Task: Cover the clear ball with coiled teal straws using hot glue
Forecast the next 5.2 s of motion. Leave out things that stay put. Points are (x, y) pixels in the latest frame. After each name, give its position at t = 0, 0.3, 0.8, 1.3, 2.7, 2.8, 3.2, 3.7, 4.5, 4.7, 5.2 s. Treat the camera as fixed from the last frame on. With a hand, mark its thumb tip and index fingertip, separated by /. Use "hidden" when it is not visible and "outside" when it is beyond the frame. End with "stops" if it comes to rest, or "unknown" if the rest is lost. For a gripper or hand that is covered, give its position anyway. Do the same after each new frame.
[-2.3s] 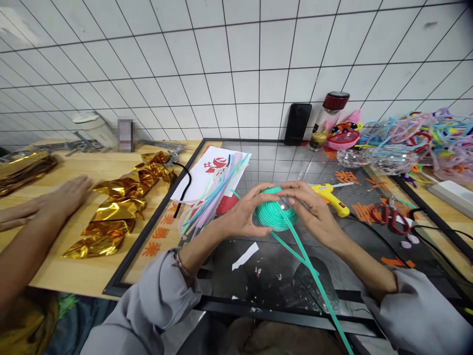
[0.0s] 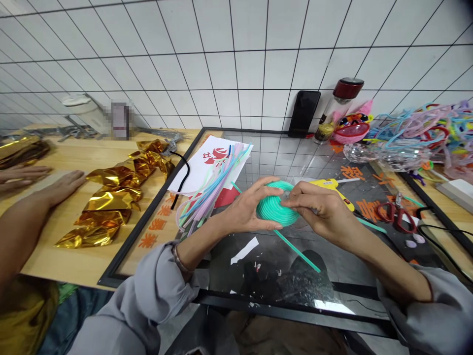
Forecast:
long teal straw: (362, 222) (355, 217) (358, 227) hidden hidden hidden hidden hidden hidden hidden (342, 247)
left hand: (281, 233)/(286, 195) (282, 233)/(285, 194) (281, 230)/(284, 197) (281, 230)/(285, 196) (281, 223)/(285, 190) (281, 222)/(285, 191) (281, 222)/(281, 190) (281, 221)/(284, 194) (283, 226)/(284, 187) (283, 224)/(282, 188) (281, 221)/(281, 187)
right hand: (292, 204)/(279, 212) (290, 203)/(277, 209) (289, 208)/(276, 211) (291, 200)/(281, 189) (291, 195)/(278, 192) (291, 195)/(278, 191) (292, 196)/(280, 190) (290, 196)/(278, 191) (286, 195)/(281, 181) (289, 194)/(283, 182) (327, 234)/(302, 209)

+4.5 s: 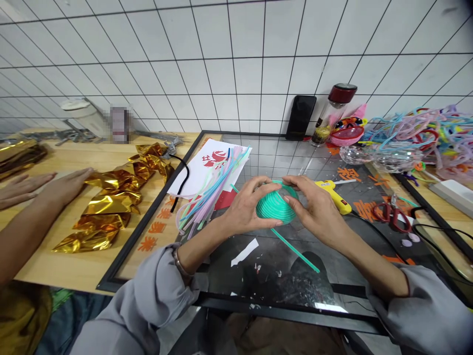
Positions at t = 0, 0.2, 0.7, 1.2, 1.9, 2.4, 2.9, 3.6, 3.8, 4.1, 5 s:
long teal straw: hidden hidden (339, 246) (305, 272) (349, 255) (353, 258) (359, 260) (334, 263) (339, 264) (337, 265) (340, 268)
right hand: (285, 197)/(280, 183) (287, 195)/(282, 184) (325, 233)/(300, 209) (287, 231)/(272, 222) (290, 208)/(279, 208) (287, 209)/(277, 212) (287, 211)/(277, 210) (296, 214)/(284, 208) (297, 209)/(286, 204) (293, 210)/(283, 205) (298, 216)/(288, 215)

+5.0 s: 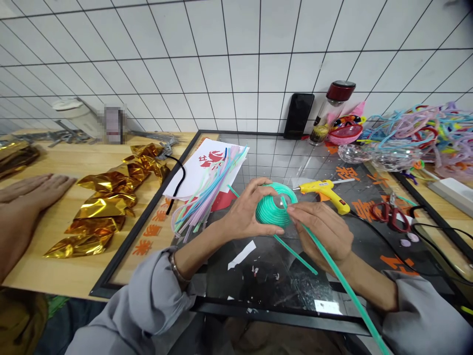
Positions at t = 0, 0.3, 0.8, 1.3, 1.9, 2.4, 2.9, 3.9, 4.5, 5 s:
ball wrapped in teal coils: (276, 205) (278, 206) (278, 206) (278, 205) (278, 205) (278, 205) (271, 200) (268, 198) (274, 204) (276, 205)
long teal straw: (338, 273) (336, 274) (326, 277) (317, 280) (317, 282) (319, 282) (331, 284) (231, 306) (243, 297) (243, 297)
straight teal straw: (278, 239) (278, 239) (278, 239) (278, 239) (278, 239) (278, 239) (278, 239) (261, 238) (262, 242) (262, 242)
left hand: (282, 232)/(278, 196) (282, 227)/(281, 197) (284, 228)/(281, 197) (283, 228)/(279, 197) (284, 229)/(280, 199) (280, 225)/(278, 199) (276, 219)/(267, 187) (274, 212)/(260, 181) (282, 226)/(272, 192) (288, 232)/(277, 195)
right hand: (295, 219)/(285, 217) (292, 219)/(281, 217) (286, 218)/(279, 216) (285, 220)/(278, 217) (282, 217)/(277, 216) (282, 221)/(274, 217) (301, 235)/(285, 234) (291, 254)/(277, 259) (284, 192)/(279, 196) (287, 196)/(282, 202)

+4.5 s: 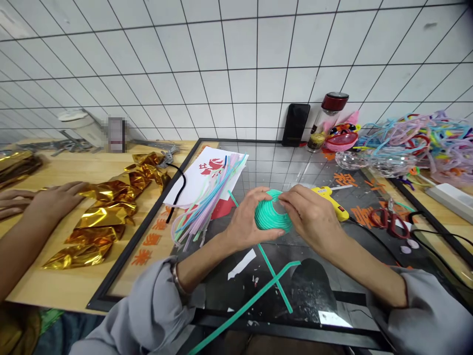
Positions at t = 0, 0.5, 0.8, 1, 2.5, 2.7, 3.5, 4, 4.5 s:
yellow hot glue gun: (328, 196) (328, 196) (328, 196) (328, 196) (328, 196) (328, 196) (321, 194) (324, 190) (331, 181)
left hand: (282, 234)/(272, 200) (288, 240)/(276, 203) (289, 240)/(278, 203) (290, 239)/(278, 203) (283, 230)/(277, 202) (283, 230)/(279, 206) (278, 222)/(271, 203) (279, 222)/(272, 200) (279, 223)/(274, 197)
right hand: (283, 200)/(278, 204) (286, 204)/(282, 209) (284, 205)/(282, 213) (281, 205)/(280, 210) (280, 197)/(278, 203) (280, 196)/(278, 202) (320, 194)/(328, 195) (322, 197)/(329, 197) (324, 191)/(333, 183)

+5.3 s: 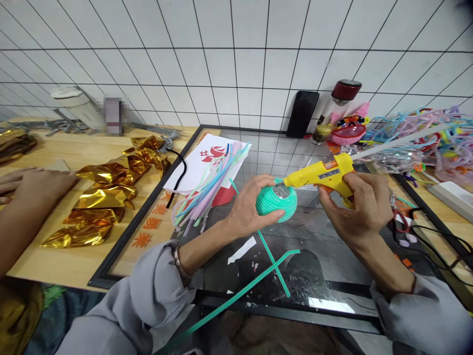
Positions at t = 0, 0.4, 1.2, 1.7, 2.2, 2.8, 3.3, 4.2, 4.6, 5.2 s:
yellow hot glue gun: (330, 174) (331, 173) (332, 174) (332, 172) (330, 173) (327, 171) (316, 184) (329, 174) stops
right hand: (322, 183)/(332, 177) (323, 184)/(333, 179) (324, 184)/(333, 179) (324, 185)/(335, 174) (324, 184)/(335, 176) (323, 183)/(328, 178) (315, 188)/(321, 186) (319, 187)/(332, 179) (320, 189)/(332, 184) (325, 189)/(333, 184)

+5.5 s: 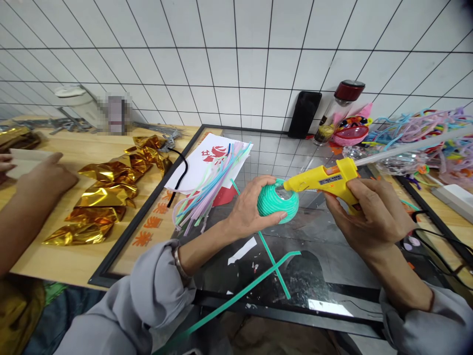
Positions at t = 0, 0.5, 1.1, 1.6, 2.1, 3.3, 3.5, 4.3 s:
long teal straw: (244, 292) (244, 292) (244, 292) (244, 292) (244, 292) (282, 302) (302, 301) (352, 278)
right hand: (329, 191)/(337, 185) (330, 191)/(339, 182) (329, 194)/(335, 186) (329, 189)/(340, 182) (325, 185)/(329, 187) (309, 234)/(300, 236) (324, 209)/(323, 207) (296, 209)/(291, 211)

